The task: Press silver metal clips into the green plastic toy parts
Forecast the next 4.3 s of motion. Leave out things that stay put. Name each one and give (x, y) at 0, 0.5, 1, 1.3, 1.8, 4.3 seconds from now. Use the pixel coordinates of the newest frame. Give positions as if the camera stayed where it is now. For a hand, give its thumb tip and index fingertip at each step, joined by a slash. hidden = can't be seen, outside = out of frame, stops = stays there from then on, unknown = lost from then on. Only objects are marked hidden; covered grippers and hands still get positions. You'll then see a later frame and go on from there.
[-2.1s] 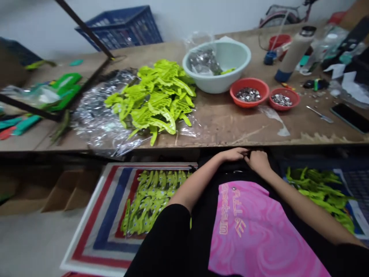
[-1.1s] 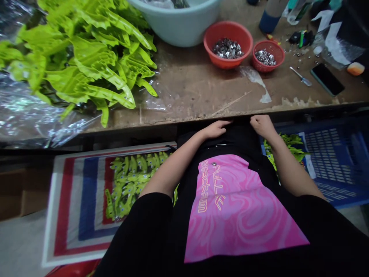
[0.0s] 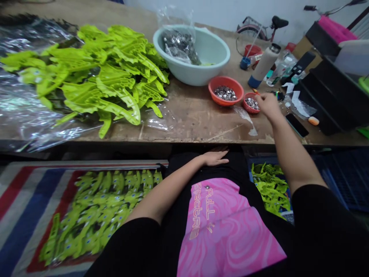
left hand: (228, 161)/(228, 150) (215, 165)/(220, 164) (128, 142)/(133, 146) (181, 136)/(181, 127) (180, 133)/(180, 128) (203, 90)/(207, 84)
right hand: (255, 99)/(257, 107) (256, 80)/(265, 87) (222, 83)/(225, 92) (209, 111)/(213, 116) (201, 114)/(204, 119) (212, 88)/(215, 89)

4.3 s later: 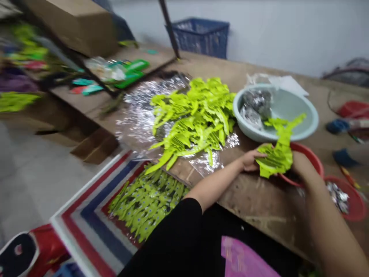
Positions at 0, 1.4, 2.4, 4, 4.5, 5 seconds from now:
green plastic toy part: (278, 154) (277, 161) (279, 159) (277, 153) (269, 182) (268, 181)
left hand: (268, 157)/(274, 149) (265, 151)/(285, 160) (275, 168)/(272, 154) (276, 169)/(270, 151) (271, 177)/(272, 172) (268, 172)/(281, 168)

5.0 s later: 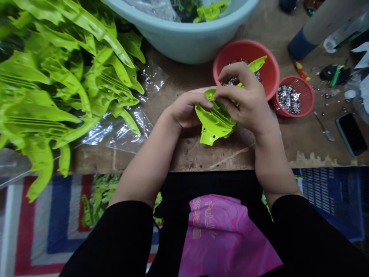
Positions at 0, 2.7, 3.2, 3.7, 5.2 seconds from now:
green plastic toy part: (216, 119) hidden (210, 112) (224, 85) (226, 75)
left hand: (211, 107)/(230, 93) (227, 96)/(236, 81) (219, 94)/(216, 94) (225, 91)/(218, 74) (223, 81)/(208, 68)

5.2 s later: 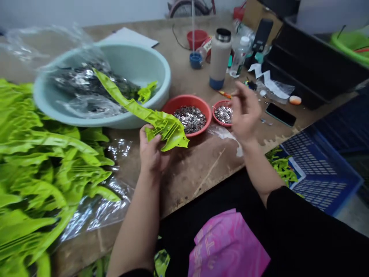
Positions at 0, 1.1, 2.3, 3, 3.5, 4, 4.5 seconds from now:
green plastic toy part: (165, 128) (175, 134) (177, 138) (178, 139) (179, 135) (171, 135) (181, 133)
thin metal tool: (265, 122) hidden (175, 137) (180, 139) (184, 136) (195, 135) (209, 134)
left hand: (164, 134)/(152, 129) (171, 134)/(161, 133) (176, 138)/(167, 133) (176, 144)/(167, 134) (177, 134)/(169, 131) (170, 140)/(159, 133) (185, 138)/(172, 136)
right hand: (239, 99)/(233, 84) (272, 119)/(267, 116) (177, 135)/(183, 136) (179, 140)/(189, 134) (181, 137)/(189, 117) (171, 128)/(175, 116) (181, 136)/(184, 139)

